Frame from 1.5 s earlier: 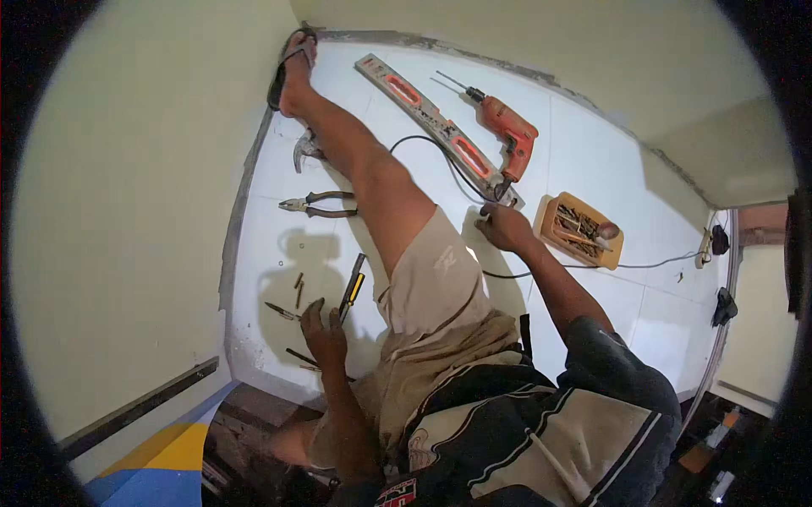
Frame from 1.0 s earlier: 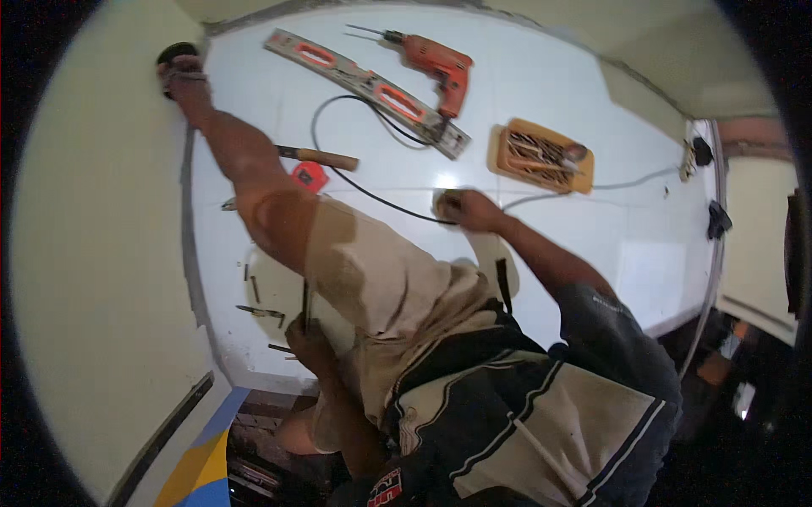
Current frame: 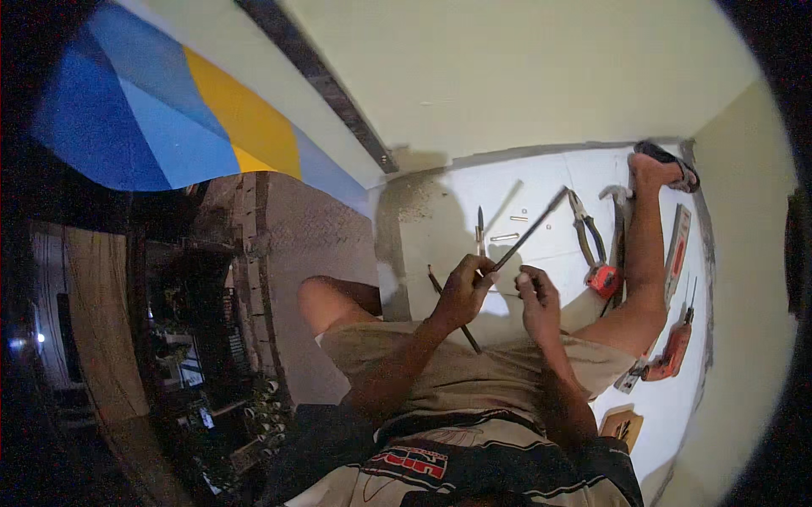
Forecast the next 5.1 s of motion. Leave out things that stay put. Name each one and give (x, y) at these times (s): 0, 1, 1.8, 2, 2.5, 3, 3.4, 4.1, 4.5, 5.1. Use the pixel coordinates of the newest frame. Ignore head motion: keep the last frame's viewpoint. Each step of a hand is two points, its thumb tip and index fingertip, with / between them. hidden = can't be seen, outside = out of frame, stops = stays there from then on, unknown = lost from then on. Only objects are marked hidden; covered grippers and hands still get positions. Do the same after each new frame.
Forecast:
T-handle socket wrench: (506, 259) (418, 246) (416, 246) stops
left hand: (498, 277)/(492, 266) (411, 284)/(434, 281) (426, 276)/(421, 282) (422, 272)/(414, 274) (393, 301)/(382, 289) (417, 263)/(422, 262) (413, 262)/(415, 266) (410, 252)/(416, 255) (411, 250)/(415, 252) (413, 246)/(416, 251)
right hand: (521, 277)/(523, 272) (399, 206)/(402, 215) (413, 206)/(411, 214) (427, 297)/(419, 269) (424, 309)/(418, 302) (414, 313)/(421, 295) (426, 316)/(415, 331) (427, 310)/(426, 314) (415, 317)/(431, 307) (419, 318)/(436, 303)

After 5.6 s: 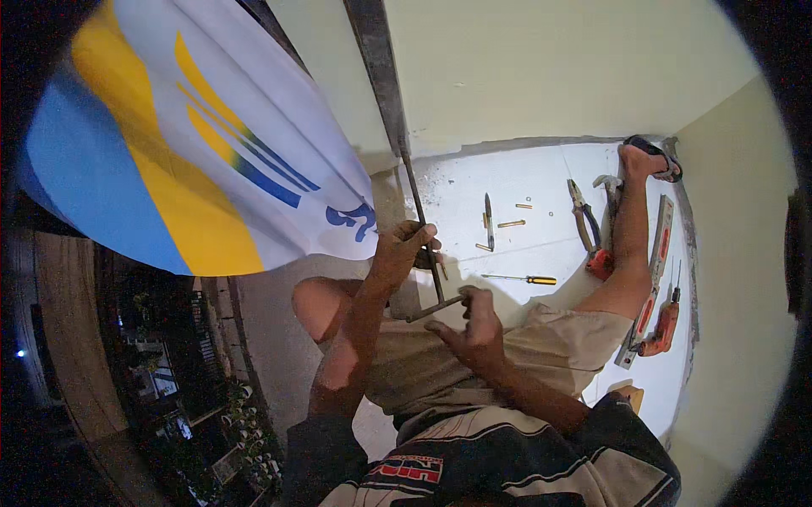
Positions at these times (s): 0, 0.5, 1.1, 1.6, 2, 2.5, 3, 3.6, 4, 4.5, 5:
T-handle socket wrench: (425, 234) (427, 233) (424, 235) (424, 233) (426, 233) (448, 249) (479, 239) (474, 248) (476, 249) (468, 246) (468, 246)
small metal hex nut: hidden hidden hidden hidden hidden (403, 142) (403, 142) (403, 142) (403, 142) (403, 142) (423, 138)
left hand: (432, 227)/(431, 236) (432, 224)/(432, 231) (427, 220)/(427, 229) (427, 214)/(426, 222) (429, 215)/(426, 223) (449, 236)/(452, 245) (417, 174)/(428, 185) (412, 146)/(408, 151) (413, 146)/(409, 153) (415, 144)/(414, 152) (429, 148)/(424, 154)
right hand: (441, 312)/(460, 304) (461, 304)/(458, 325) (455, 309)/(460, 309) (444, 311)/(436, 320) (455, 292)/(441, 311) (471, 301)/(451, 303) (512, 281)/(506, 275) (515, 285)/(512, 287) (515, 282)/(509, 285) (495, 198)/(509, 205) (433, 124)/(439, 132)

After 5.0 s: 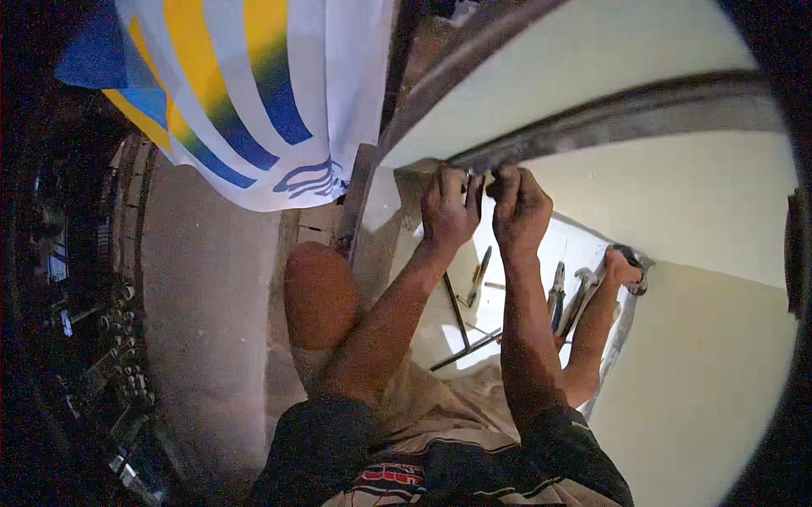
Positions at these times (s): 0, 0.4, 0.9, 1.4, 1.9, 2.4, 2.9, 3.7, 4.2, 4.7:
small metal hex nut: (488, 177) (484, 177) (479, 177) (473, 176) (473, 176) hidden hidden (449, 188) (468, 190) (463, 185)
left hand: (475, 180)/(465, 182) (440, 173)/(428, 166) (456, 172)/(431, 156) (466, 187)/(448, 166) (472, 181)/(444, 164) (432, 173)/(439, 180) (428, 169)/(437, 185) (436, 179)/(428, 184) (427, 185)/(428, 188) (410, 165)/(413, 177)
right hand: (508, 168)/(501, 175) (479, 160)/(486, 161) (473, 145)/(503, 151) (502, 170)/(509, 173) (497, 175)/(493, 178) (480, 179)/(449, 175) (476, 182)/(460, 185) (463, 180)/(451, 197) (472, 190)/(444, 190) (459, 181)/(445, 179)

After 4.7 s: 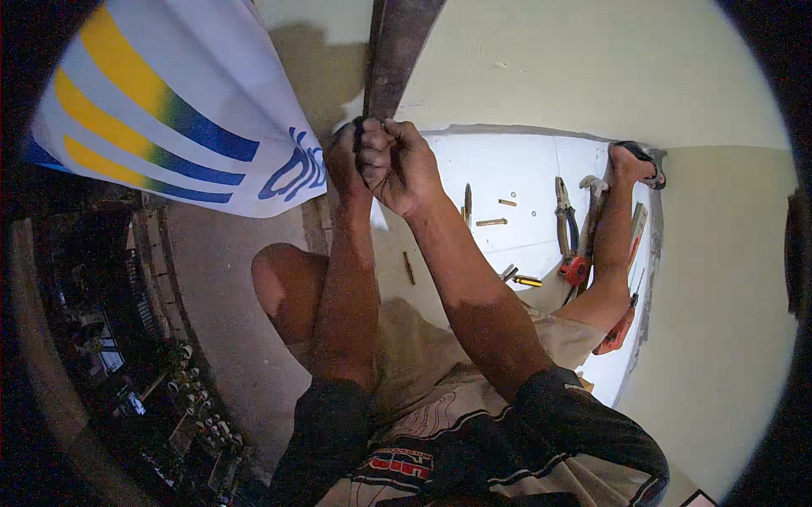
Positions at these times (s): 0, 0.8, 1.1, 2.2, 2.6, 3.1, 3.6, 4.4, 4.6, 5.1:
left hand: (350, 128)/(356, 138) (356, 134)/(360, 141) (375, 135)/(370, 136) (388, 140)/(372, 147) (385, 146)/(378, 151) (380, 141)/(375, 151) (379, 143)/(372, 147) (369, 136)/(379, 147) stops
right hand: (386, 122)/(367, 126) (395, 130)/(373, 145) (390, 125)/(368, 127) (407, 154)/(398, 137) (395, 138)/(397, 134) (395, 139)/(400, 133) (393, 135)/(398, 134) (410, 135)/(391, 137) stops

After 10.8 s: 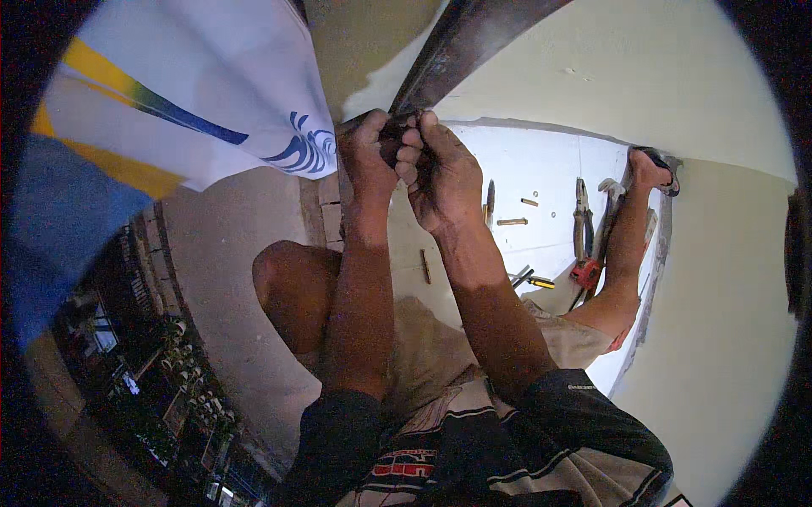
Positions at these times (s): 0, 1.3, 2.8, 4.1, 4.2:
left hand: (391, 114)/(400, 126) (374, 112)/(393, 121) (422, 125)/(393, 142) (404, 120)/(408, 128) (406, 119)/(413, 126)
right hand: (434, 118)/(418, 125) (435, 120)/(413, 122) (527, 195)/(533, 197) (434, 157)/(429, 152) (440, 178)/(433, 172)

